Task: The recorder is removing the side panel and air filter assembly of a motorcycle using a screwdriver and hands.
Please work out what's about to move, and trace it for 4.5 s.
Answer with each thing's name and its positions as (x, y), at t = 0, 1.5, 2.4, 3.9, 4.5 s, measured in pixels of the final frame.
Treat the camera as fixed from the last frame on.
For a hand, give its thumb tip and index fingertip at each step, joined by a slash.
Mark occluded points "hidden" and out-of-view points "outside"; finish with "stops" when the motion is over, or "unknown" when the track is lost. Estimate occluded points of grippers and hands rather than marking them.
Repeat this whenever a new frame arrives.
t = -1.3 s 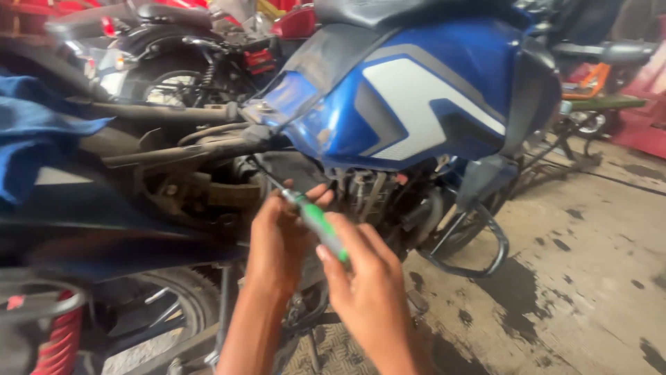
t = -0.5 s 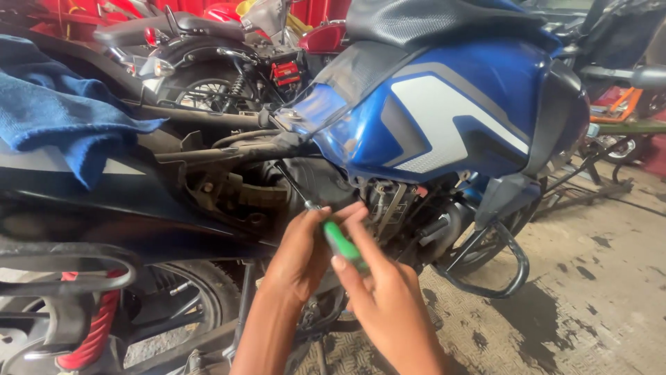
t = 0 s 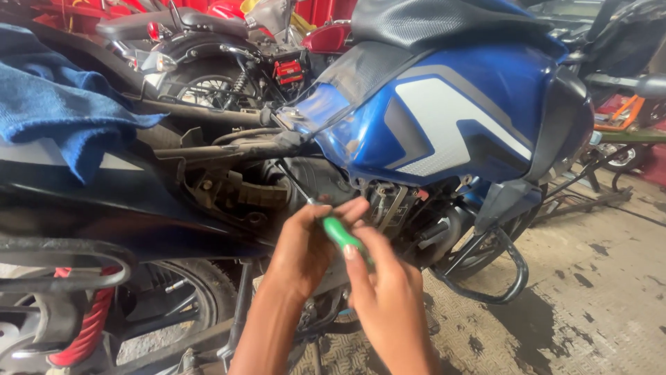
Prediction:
left hand: (331, 203)/(346, 202) (326, 194)/(332, 204) (323, 200)/(336, 203) (319, 202)/(320, 197) (316, 203)/(324, 189)
right hand: (340, 256)/(349, 229) (349, 260)/(370, 232) (334, 266)/(346, 228) (333, 267)/(356, 226) (334, 257)/(354, 236)

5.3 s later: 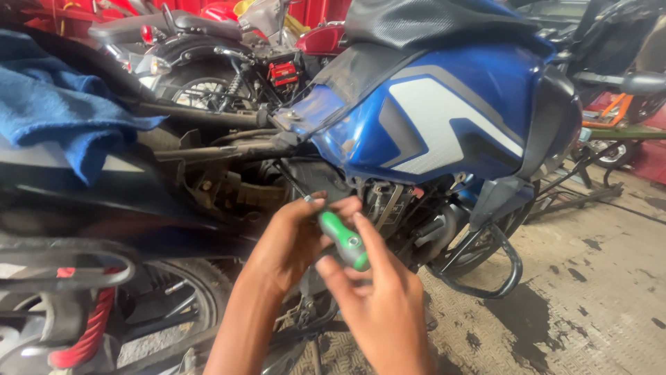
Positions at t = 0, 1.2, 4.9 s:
green and grey screwdriver: (327, 220) (322, 222) (311, 290)
left hand: (320, 192)/(330, 193) (319, 203)/(324, 204) outside
right hand: (328, 259)/(346, 218) (334, 260)/(338, 231) (324, 306)/(319, 286)

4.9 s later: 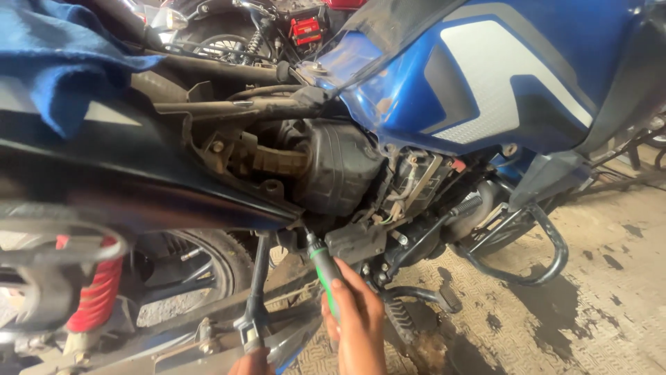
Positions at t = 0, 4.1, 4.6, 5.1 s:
green and grey screwdriver: (323, 265) (327, 237) (303, 231) (276, 202)
right hand: (336, 284)/(332, 261) (339, 258)/(338, 225) (305, 251)/(308, 223) (296, 241)/(278, 200)

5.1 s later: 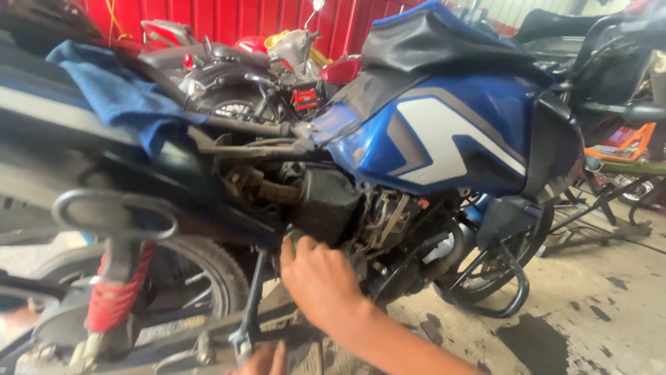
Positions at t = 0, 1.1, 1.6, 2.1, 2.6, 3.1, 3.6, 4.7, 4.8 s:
green and grey screwdriver: (293, 235) (300, 260) (311, 249) (312, 255) (313, 257) (319, 266) (315, 269) (314, 266) (315, 260)
left hand: (271, 319)/(288, 333) (295, 243)/(314, 250) (308, 248)/(312, 243) (316, 260)/(314, 247) (317, 255)/(322, 258) (317, 250)/(318, 254) (304, 255)/(310, 256) (301, 244)/(309, 251) (298, 242)/(312, 247)
right hand: (308, 267)/(294, 234) (314, 297)/(322, 268) (330, 292)/(333, 267) (324, 299)/(325, 271) (318, 295)/(322, 272) (320, 285)/(338, 262) (321, 295)/(335, 273) (309, 301)/(334, 258) (314, 294)/(333, 259)

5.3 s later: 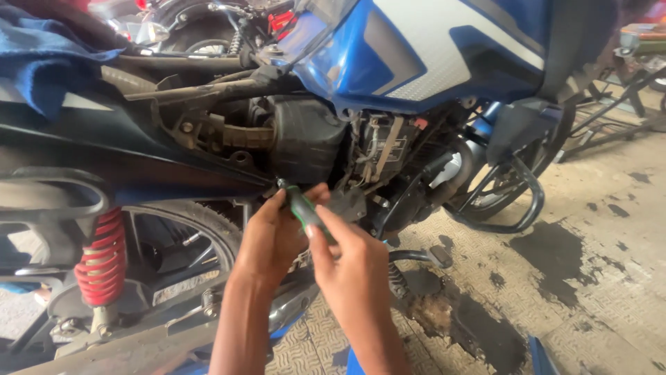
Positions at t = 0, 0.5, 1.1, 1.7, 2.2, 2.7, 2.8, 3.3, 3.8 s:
green and grey screwdriver: (300, 205) (307, 214) (312, 218) (312, 221) (319, 224) (401, 268) (410, 274) (378, 272) (369, 291)
left hand: (285, 188)/(310, 193) (283, 196)/(300, 201) (291, 197)/(304, 205) (294, 200)/(307, 201) (302, 209)/(314, 207) (398, 253)/(401, 255) (408, 256)/(406, 261) (391, 267)/(381, 255) (366, 301)/(348, 280)
right hand: (308, 234)/(315, 206) (316, 236)/(329, 214) (322, 245)/(335, 222) (325, 258)/(319, 236) (333, 263)/(330, 240) (417, 311)/(427, 285) (419, 313)/(431, 289) unknown

